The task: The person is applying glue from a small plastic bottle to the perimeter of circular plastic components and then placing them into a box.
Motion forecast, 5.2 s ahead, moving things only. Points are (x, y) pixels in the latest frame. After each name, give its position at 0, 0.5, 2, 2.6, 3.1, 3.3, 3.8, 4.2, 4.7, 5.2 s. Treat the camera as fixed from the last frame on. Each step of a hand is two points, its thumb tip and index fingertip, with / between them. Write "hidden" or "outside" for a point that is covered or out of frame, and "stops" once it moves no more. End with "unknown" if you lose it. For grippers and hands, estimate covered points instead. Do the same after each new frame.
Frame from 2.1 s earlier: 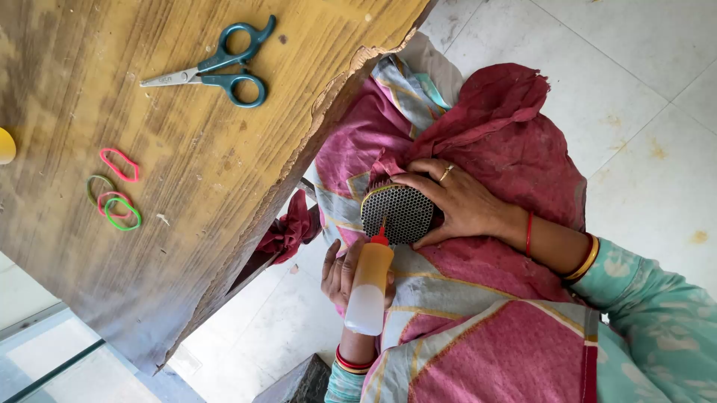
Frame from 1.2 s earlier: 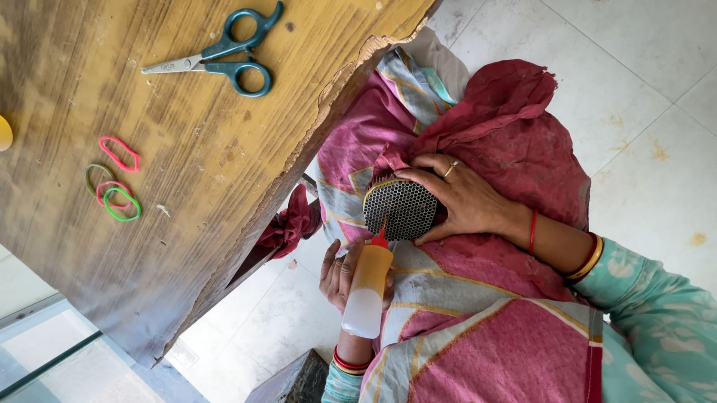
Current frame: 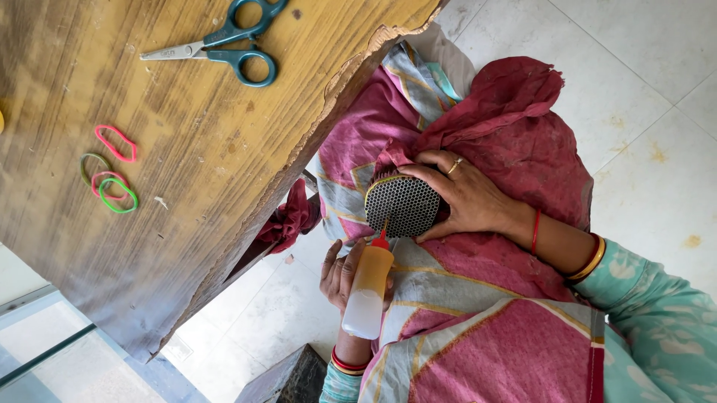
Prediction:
plastic glue bottle with red nozzle: (367, 289) (367, 291) (369, 296) (368, 298) (361, 262) (365, 255) (367, 257) (370, 259) (368, 261) (368, 264)
left hand: (391, 271)/(361, 240) (388, 275)/(360, 245) (392, 278)/(359, 251) (390, 281)/(359, 255) (390, 249)/(358, 217) (389, 240)/(358, 208) (391, 241)/(363, 211) (391, 240)/(364, 213) (390, 244)/(361, 215) (391, 246)/(361, 217)

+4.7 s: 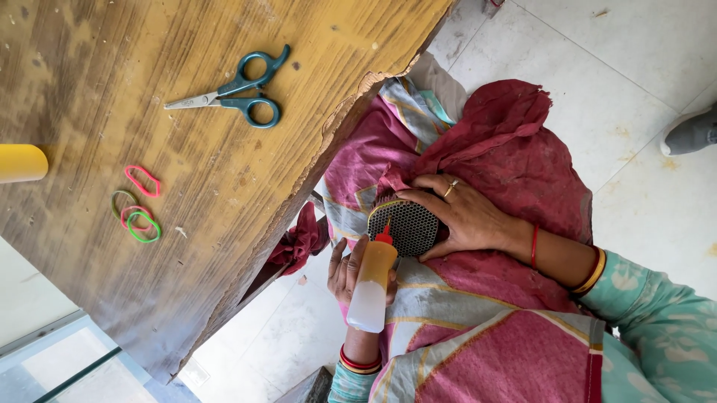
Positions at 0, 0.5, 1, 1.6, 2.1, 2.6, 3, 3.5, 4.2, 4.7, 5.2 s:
plastic glue bottle with red nozzle: (372, 282) (372, 285) (371, 288) (371, 294) (371, 294) (371, 297) (369, 300) (369, 301) (369, 304) (371, 307) (370, 310)
left hand: (393, 265)/(364, 237) (394, 267)/(364, 239) (395, 273)/(363, 241) (391, 277)/(365, 247) (391, 275)/(364, 249) (393, 279)/(365, 252) (391, 283)/(362, 255) (391, 286)/(361, 256) (390, 286)/(361, 258) (393, 290)/(362, 262) (393, 292)/(362, 263)

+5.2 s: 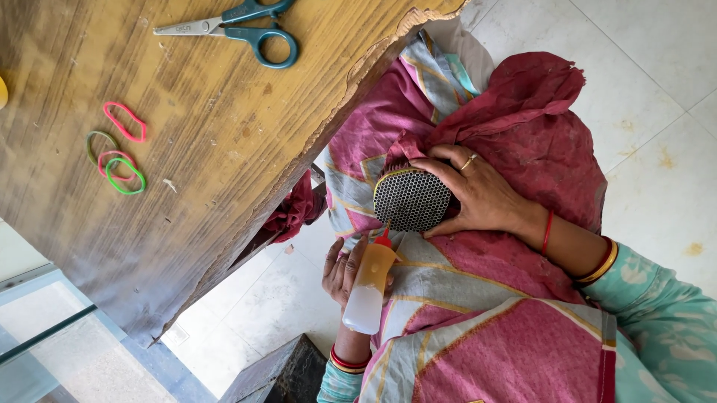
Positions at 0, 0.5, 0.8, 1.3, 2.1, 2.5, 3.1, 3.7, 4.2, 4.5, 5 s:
plastic glue bottle with red nozzle: (369, 284) (368, 285) (366, 288) (371, 281) (368, 251) (376, 247) (373, 252) stops
left hand: (395, 268)/(362, 236) (395, 272)/(361, 239) (391, 276)/(363, 244) (395, 265)/(367, 236) (398, 238)/(365, 206) (398, 230)/(369, 197) (398, 238)/(368, 204) (397, 236)/(368, 204) (399, 238)/(367, 206) stops

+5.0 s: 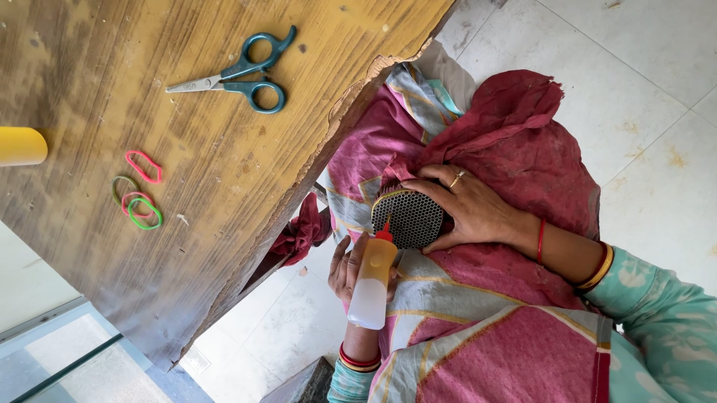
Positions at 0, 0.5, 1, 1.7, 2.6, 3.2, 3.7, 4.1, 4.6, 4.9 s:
plastic glue bottle with red nozzle: (373, 279) (371, 284) (371, 287) (372, 290) (369, 296) (370, 298) (371, 300) stops
left hand: (396, 264)/(363, 233) (397, 271)/(363, 238) (393, 270)/(362, 241) (395, 275)/(363, 244) (390, 280)/(361, 251) (392, 280)/(360, 252) (393, 284)/(360, 255) (393, 289)/(360, 258) (393, 295)/(362, 263) (397, 289)/(362, 260)

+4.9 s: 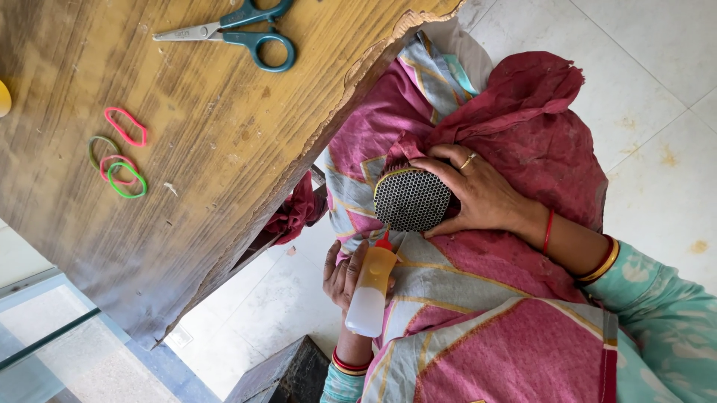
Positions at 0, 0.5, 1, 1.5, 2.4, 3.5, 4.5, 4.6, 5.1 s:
plastic glue bottle with red nozzle: (371, 288) (369, 292) (366, 253) (369, 250) (367, 255) (369, 259) (367, 264) stops
left hand: (397, 273)/(362, 241) (393, 281)/(363, 246) (391, 242)/(367, 212) (393, 236)/(363, 201) (392, 241)/(365, 209) (395, 244)/(362, 211) (392, 248)/(362, 217) stops

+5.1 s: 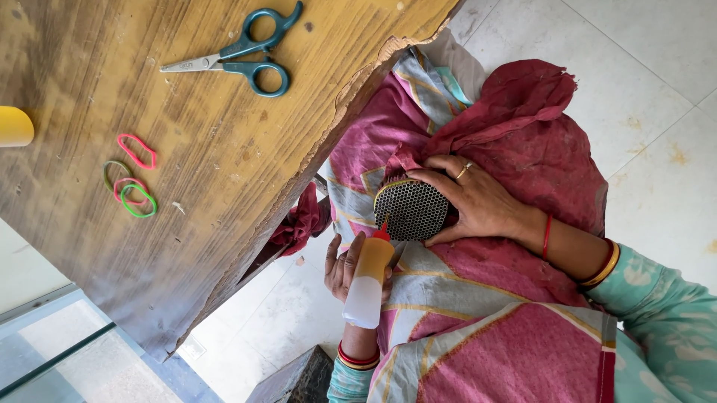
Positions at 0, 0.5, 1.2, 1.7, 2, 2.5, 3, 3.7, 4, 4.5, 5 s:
plastic glue bottle with red nozzle: (369, 279) (368, 280) (368, 288) (367, 290) (368, 290) (367, 292) (369, 293) (332, 266) (356, 277) (416, 268) (410, 275)
left hand: (389, 262)/(361, 233) (389, 265)/(361, 235) (390, 275)/(360, 242) (388, 279)/(361, 246) (388, 274)/(360, 244) (390, 280)/(360, 247) (392, 280)/(360, 248) (333, 269)/(343, 235) (373, 277)/(361, 235) (436, 250)/(410, 228) (432, 261)/(403, 228)

